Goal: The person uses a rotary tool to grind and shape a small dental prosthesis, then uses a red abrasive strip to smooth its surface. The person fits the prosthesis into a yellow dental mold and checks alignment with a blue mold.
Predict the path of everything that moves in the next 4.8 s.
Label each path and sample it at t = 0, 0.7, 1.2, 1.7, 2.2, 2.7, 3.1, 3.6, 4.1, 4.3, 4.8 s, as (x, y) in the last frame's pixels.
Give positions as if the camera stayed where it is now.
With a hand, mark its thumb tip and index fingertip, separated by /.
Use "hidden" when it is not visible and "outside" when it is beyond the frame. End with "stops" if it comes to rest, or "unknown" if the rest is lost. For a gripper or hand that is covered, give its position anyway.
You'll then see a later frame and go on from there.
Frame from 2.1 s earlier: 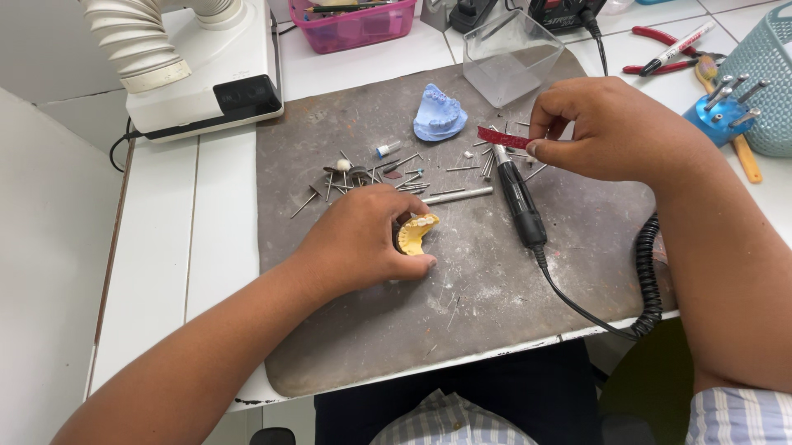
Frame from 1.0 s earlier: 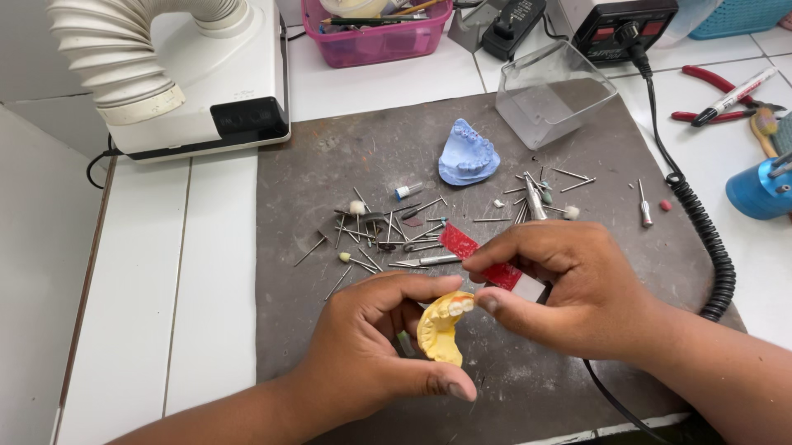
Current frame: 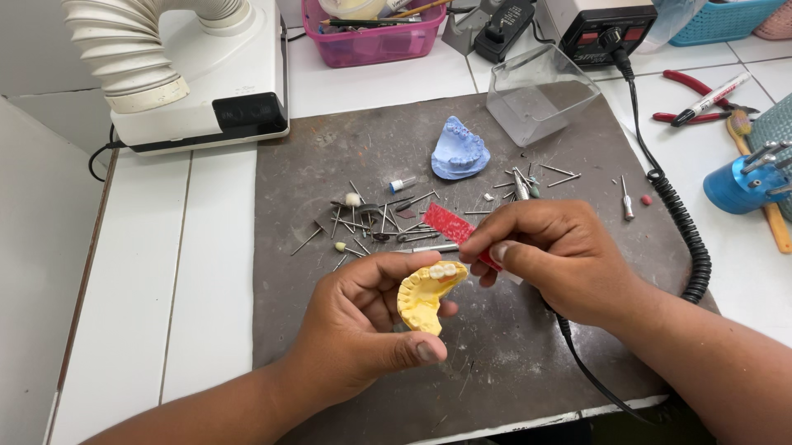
yellow dental mold with prosthesis: (424, 293) (423, 276) (433, 293) (437, 300) (428, 276) (420, 267) (418, 267) (430, 282) (429, 280) (431, 282) (411, 287)
red and dark blue paper strip: (463, 236) (463, 212) (463, 221) (498, 250) (499, 217) (518, 210) (513, 217) (480, 245) (476, 259) (475, 263) (463, 260)
left hand: (435, 347)/(441, 266) (420, 308)/(442, 248) (395, 303)/(465, 266) (400, 315)/(464, 277) (400, 297)/(447, 248) (399, 280)/(438, 237) (402, 279)/(434, 238) (411, 296)/(448, 250) (410, 292)/(444, 252) (414, 298)/(445, 247) (389, 317)/(430, 257)
right hand: (497, 250)/(471, 251) (489, 236)/(484, 198) (501, 261)/(492, 243) (503, 269)/(482, 208) (516, 215)/(520, 201) (537, 213)/(546, 201) (531, 219)/(537, 204) (496, 255)/(496, 233) (491, 270)/(490, 252) (490, 276)/(488, 255) (496, 205)/(494, 158)

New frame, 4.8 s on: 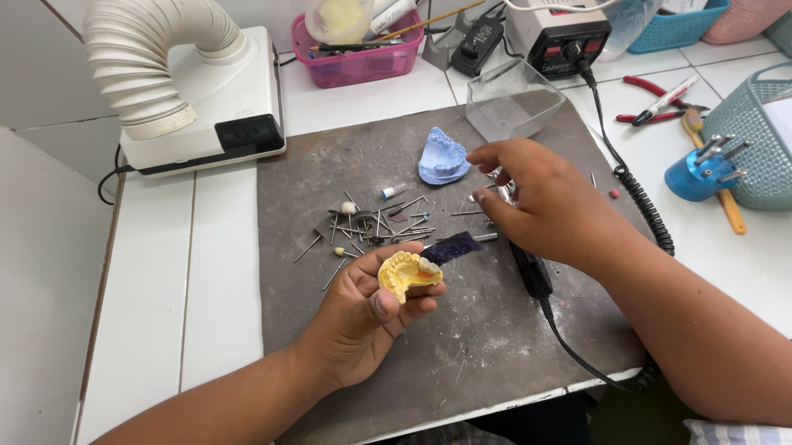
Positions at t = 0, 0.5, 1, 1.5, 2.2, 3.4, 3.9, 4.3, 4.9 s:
yellow dental mold with prosthesis: (406, 273) (393, 270) (391, 267) (397, 272) (407, 278) (416, 302) (410, 292) (409, 292) (410, 300)
red and dark blue paper strip: (450, 247) (442, 236) (439, 228) (447, 228) (446, 252) (455, 279) (440, 304) (448, 303) (447, 272)
blue dental mold: (442, 157) (424, 150) (505, 119) (496, 173) (479, 226) (474, 261) (456, 286) (458, 285) (473, 251)
left hand: (387, 296)/(422, 248) (379, 296)/(410, 243) (379, 292)/(406, 244) (387, 299)/(406, 249) (403, 305)/(418, 254) (421, 347)/(429, 274) (423, 333)/(419, 262) (422, 339)/(416, 262) (420, 348)/(420, 263)
right hand: (478, 199)/(475, 158) (421, 185)/(452, 150) (533, 122)/(490, 121) (528, 164)/(473, 154) (528, 260)/(445, 186) (532, 302)/(441, 224) (505, 348)/(429, 240) (504, 350)/(437, 239) (520, 306)/(445, 208)

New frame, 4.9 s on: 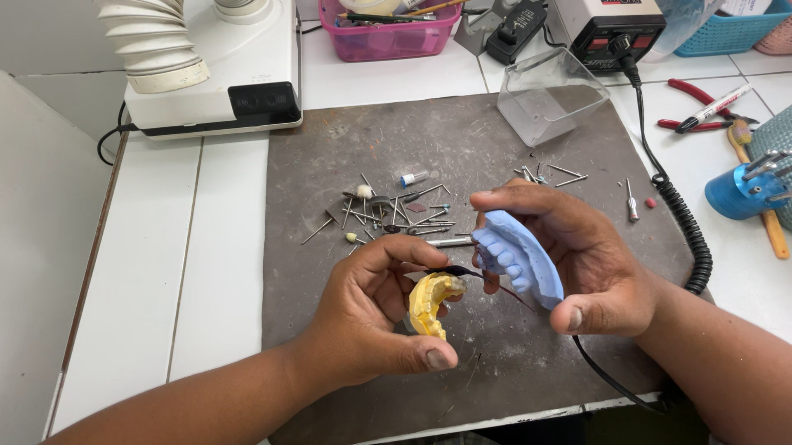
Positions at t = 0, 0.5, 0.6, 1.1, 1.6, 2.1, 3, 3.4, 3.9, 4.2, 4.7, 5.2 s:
yellow dental mold with prosthesis: (431, 302) (433, 304) (433, 304) (435, 302) (434, 305) (437, 311) (423, 293) (457, 270) (458, 334) (453, 340) (444, 317) (434, 353)
red and dark blue paper strip: (474, 274) (466, 277) (478, 287) (475, 316) (464, 320) (431, 260) (415, 251) (424, 247) (413, 338) (418, 358) (446, 341) (459, 349)
blue dental mold: (517, 257) (508, 276) (509, 281) (499, 292) (487, 303) (477, 315) (459, 287) (473, 249) (445, 294) (426, 310) (432, 295) (444, 313)
left hand: (441, 357)/(442, 261) (440, 357)/(443, 265) (442, 355)/(444, 265) (447, 354)/(444, 264) (450, 360)/(438, 267) (457, 370)/(424, 278) (452, 358)/(417, 286) (474, 314)/(454, 267) (474, 402)/(460, 232) (469, 382)/(450, 251) (469, 345)/(450, 253) (467, 357)/(464, 273)
right hand: (563, 323)/(477, 204) (560, 337)/(465, 227) (568, 344)/(468, 233) (558, 362)/(467, 242) (532, 380)/(455, 248) (509, 396)/(460, 265) (465, 365)/(450, 238) (460, 302)/(460, 215) (487, 353)/(454, 260) (469, 355)/(455, 275) (474, 342)/(470, 292) (456, 347)/(453, 323)

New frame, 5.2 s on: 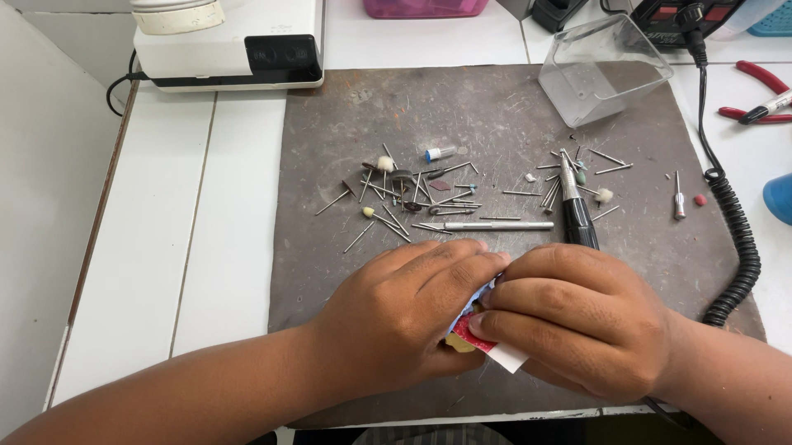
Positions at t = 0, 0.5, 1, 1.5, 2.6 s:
yellow dental mold with prosthesis: (459, 342) (467, 342) (469, 342) (467, 337) (498, 266)
red and dark blue paper strip: (488, 341) (486, 330) (494, 333) (489, 321) (478, 277)
blue dental mold: (473, 300) (465, 311) (468, 306) (459, 296) (462, 240)
left hand: (494, 349)/(501, 259) (486, 353)/(495, 266) (478, 355)/(492, 268) (486, 352)/(498, 266) (448, 305)/(459, 185)
right hand: (485, 339)/(485, 314) (505, 341)/(486, 300) (507, 353)/(487, 302) (506, 338)/(500, 290) (487, 340)/(528, 237)

